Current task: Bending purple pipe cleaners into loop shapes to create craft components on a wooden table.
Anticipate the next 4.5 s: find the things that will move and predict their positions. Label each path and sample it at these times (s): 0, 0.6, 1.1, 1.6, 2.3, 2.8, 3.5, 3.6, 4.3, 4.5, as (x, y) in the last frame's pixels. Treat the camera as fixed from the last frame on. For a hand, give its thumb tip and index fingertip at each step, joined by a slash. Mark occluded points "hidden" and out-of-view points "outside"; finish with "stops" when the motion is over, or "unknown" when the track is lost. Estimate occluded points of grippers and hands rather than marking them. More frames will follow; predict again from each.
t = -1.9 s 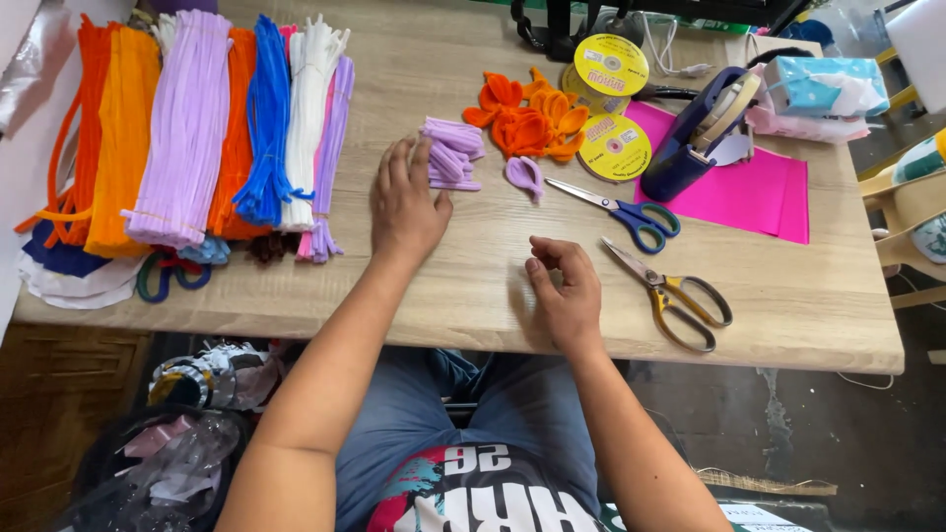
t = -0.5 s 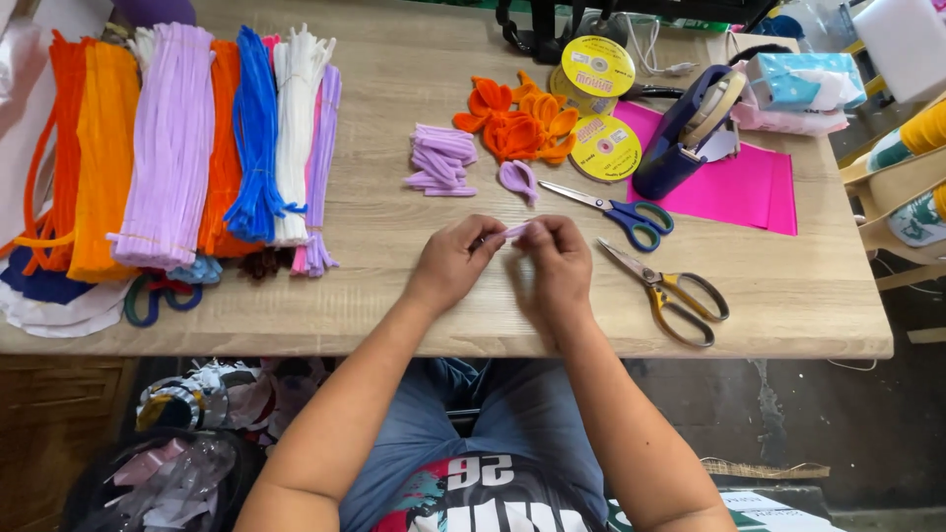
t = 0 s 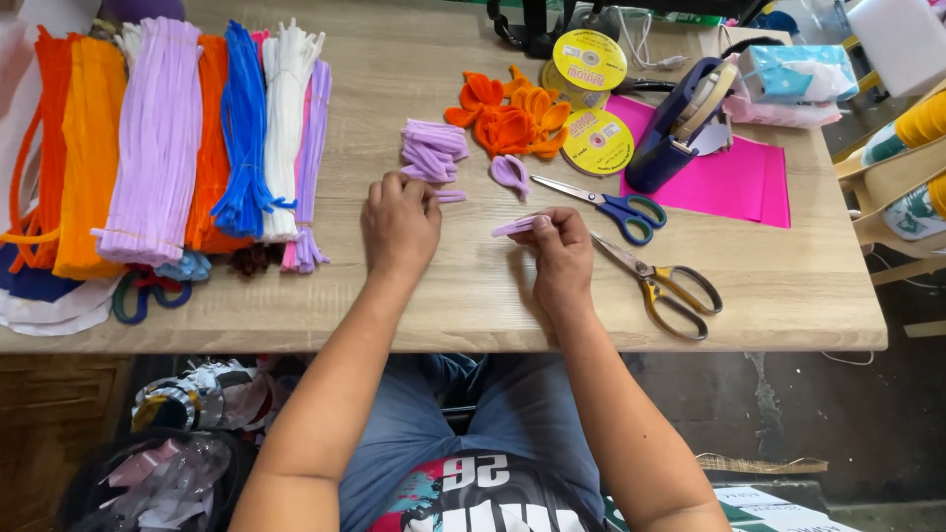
short purple pipe cleaner: (516, 226) (510, 225) (493, 239) (482, 234) (463, 243) (469, 228) (460, 237) (442, 231) (402, 235) (401, 236)
short purple pipe cleaner: (446, 197) (467, 223) (462, 240) (464, 235) (444, 225) (446, 211) (438, 212) (416, 201) (383, 202) (382, 202)
left hand: (434, 204)/(427, 197) (460, 218)/(459, 214) (449, 229)/(459, 224) (444, 222)/(454, 216) (413, 188)/(412, 175) (470, 223)/(475, 219) (459, 225)/(461, 222) (435, 216)/(438, 216) (402, 218)/(404, 217) (402, 219)/(404, 218)
right hand: (542, 218)/(543, 216) (531, 215)/(528, 208) (507, 228)/(505, 218) (471, 254)/(477, 224) (469, 256)/(475, 261) (478, 247)/(481, 257) (467, 256)/(471, 263) (468, 255)/(468, 257) (454, 149)/(460, 137) (457, 153)/(459, 145)

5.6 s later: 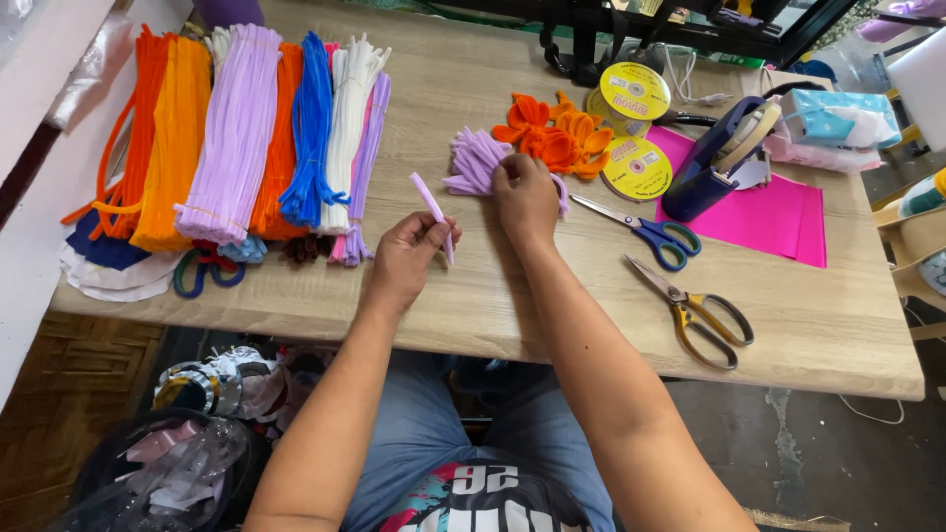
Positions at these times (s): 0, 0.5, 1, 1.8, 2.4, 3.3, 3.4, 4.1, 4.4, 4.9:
short purple pipe cleaner: (446, 242) (446, 242) (442, 242) (478, 238) (483, 241) (470, 235) (480, 242) (487, 253) stops
short purple pipe cleaner: (432, 207) (431, 206) (428, 208) (480, 215) (489, 218) (472, 215) (485, 222) (488, 225) (483, 224) (471, 226)
short purple pipe cleaner: hidden hidden (482, 208) (510, 235) (509, 236) (498, 240) (500, 241) (490, 249) (481, 254) (474, 261)
left hand: (448, 224)/(451, 222) (446, 224)/(450, 222) (445, 224)/(448, 221) (477, 240)/(483, 244) (479, 248)/(483, 252) (473, 241)/(475, 240) (478, 247)/(477, 243) (490, 251)/(491, 249) (486, 250)/(490, 247) (484, 247)/(484, 240)
right hand: (497, 169)/(503, 164) (499, 174)/(502, 166) (497, 216)/(504, 207) (519, 229)/(517, 228) (515, 231)/(516, 228) (501, 236)/(503, 232) (499, 239)/(501, 236) (497, 240)/(504, 227) (492, 243)/(500, 220) (484, 246)/(489, 232)

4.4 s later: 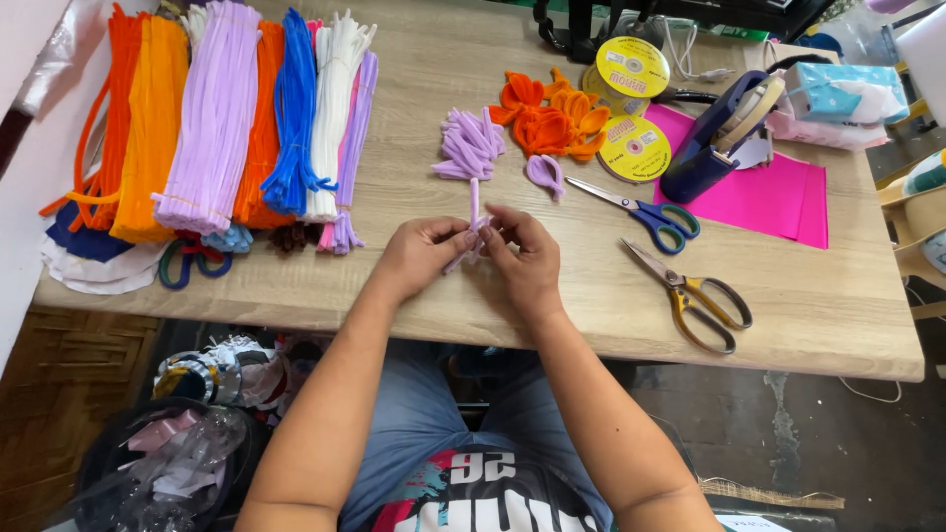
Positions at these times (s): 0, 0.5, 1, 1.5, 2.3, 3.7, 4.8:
short purple pipe cleaner: (475, 210) (463, 212) (461, 209) (476, 214) (488, 220) (503, 226) (502, 228)
short purple pipe cleaner: (473, 241) (466, 249) (454, 250) (458, 255) (465, 257) stops
right hand: (484, 229)/(492, 205) (476, 233)/(481, 218) (474, 235)/(472, 220) (486, 227)/(481, 214) (483, 233)/(485, 225) (485, 235)/(486, 229) (492, 234)/(494, 230)

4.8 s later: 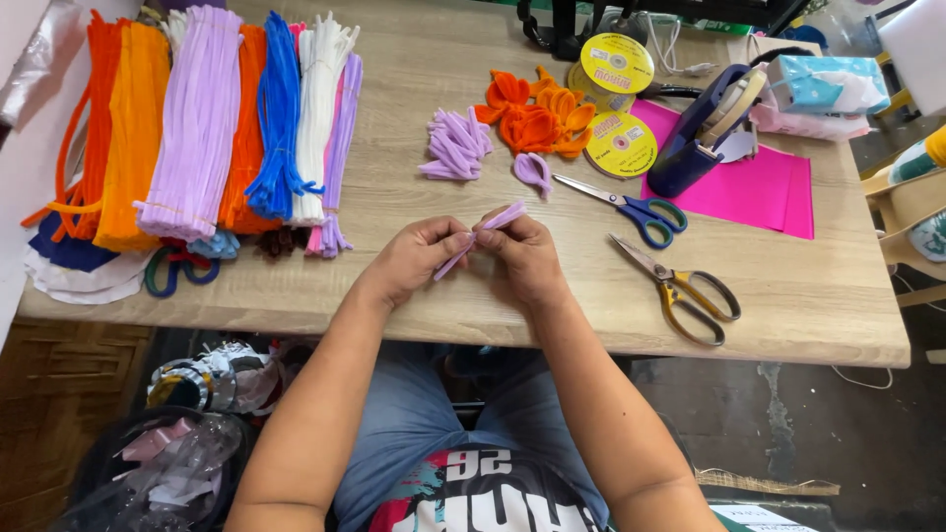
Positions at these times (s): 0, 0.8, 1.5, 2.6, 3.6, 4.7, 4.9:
short purple pipe cleaner: (469, 241) (459, 241) (494, 293) (516, 295) (507, 313) (505, 302) (500, 311)
short purple pipe cleaner: (489, 226) (474, 230) (504, 288) (521, 292) (519, 312) (508, 299) (503, 308)
short purple pipe cleaner: (458, 253) (450, 250) (486, 300) (516, 296) (505, 315) (504, 303) (498, 314)
left hand: (470, 236)/(471, 244) (460, 233)/(460, 240) (499, 287)/(499, 297) (510, 296)/(509, 293) (499, 309)/(501, 315) (506, 286)/(501, 280) (503, 291)/(502, 286)
right hand: (479, 233)/(481, 228) (471, 242)/(476, 231) (509, 293)/(504, 293) (551, 267)/(537, 275) (507, 314)/(510, 304) (513, 294)/(525, 290) (514, 293)/(524, 289)

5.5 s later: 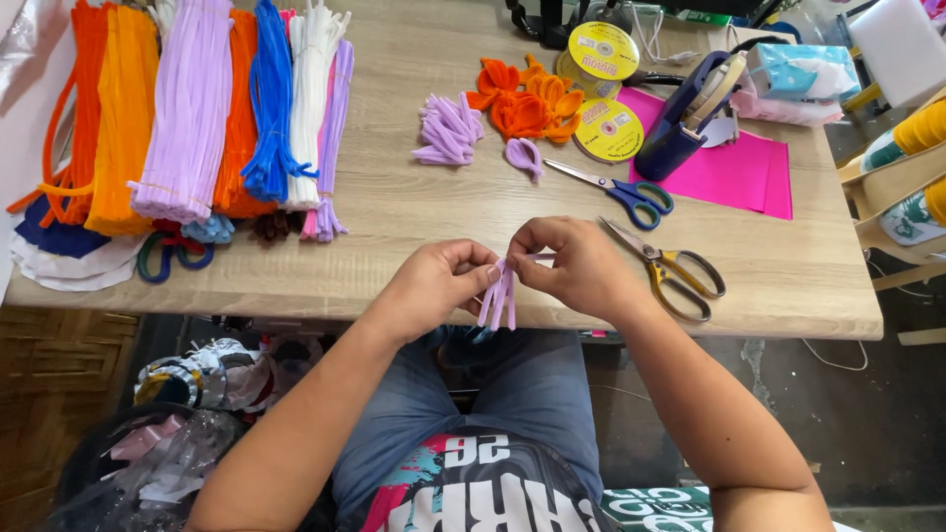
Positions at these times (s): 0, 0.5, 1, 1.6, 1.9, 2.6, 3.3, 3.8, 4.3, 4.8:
short purple pipe cleaner: (500, 288) (499, 278) (495, 272) (485, 261) stops
short purple pipe cleaner: (501, 285) (500, 275) (497, 269) (487, 258) (490, 249) (488, 254) stops
short purple pipe cleaner: (498, 291) (497, 281) (494, 275) (485, 264) stops
left hand: (500, 272)/(507, 271) (497, 268)/(499, 258) (491, 266)/(491, 262) (490, 245)/(491, 249) (482, 231)/(489, 243) (482, 258)/(486, 242) (487, 257)/(485, 246) (487, 258)/(481, 252) (482, 242)/(478, 244) (487, 240)/(476, 240)
right hand: (508, 263)/(514, 258) (504, 261)/(511, 255) (503, 256)/(509, 253) (501, 245)/(501, 242) (499, 250)/(494, 255) (497, 254)/(491, 257) (489, 261)/(482, 257) (479, 273)/(472, 277) (474, 276)/(467, 289) (482, 272)/(479, 295)

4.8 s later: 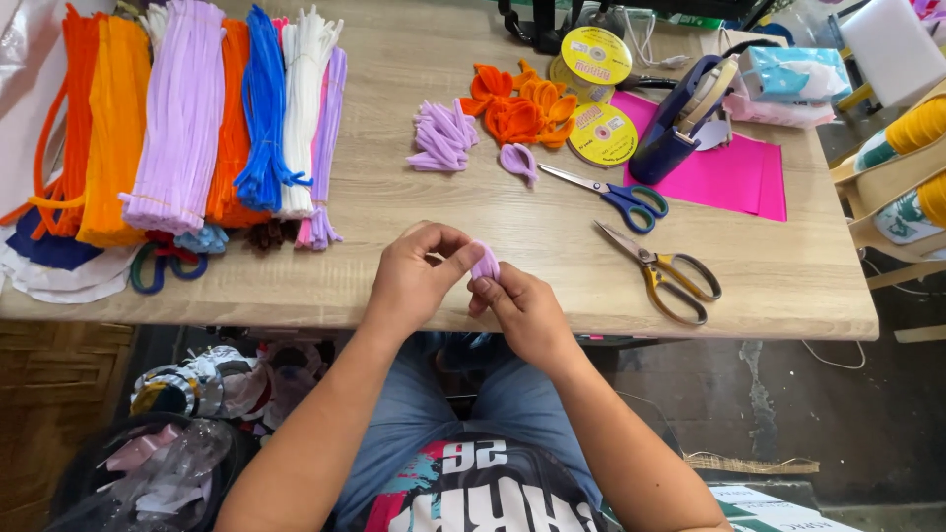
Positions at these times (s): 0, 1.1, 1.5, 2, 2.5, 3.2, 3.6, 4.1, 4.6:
left hand: (481, 247)/(470, 246) (493, 257)/(488, 265) (492, 250)/(486, 269) (495, 252)/(492, 265) (469, 282)/(514, 280) (464, 273)/(510, 258) (488, 279)/(514, 283) (488, 281)/(516, 287) (477, 277)/(490, 271)
right hand: (477, 278)/(474, 302) (469, 281)/(469, 296) (488, 268)/(476, 294) (479, 277)/(472, 298) (480, 289)/(471, 298) (483, 279)/(468, 284) (502, 261)/(499, 240) (498, 269)/(497, 264) (502, 260)/(499, 257)

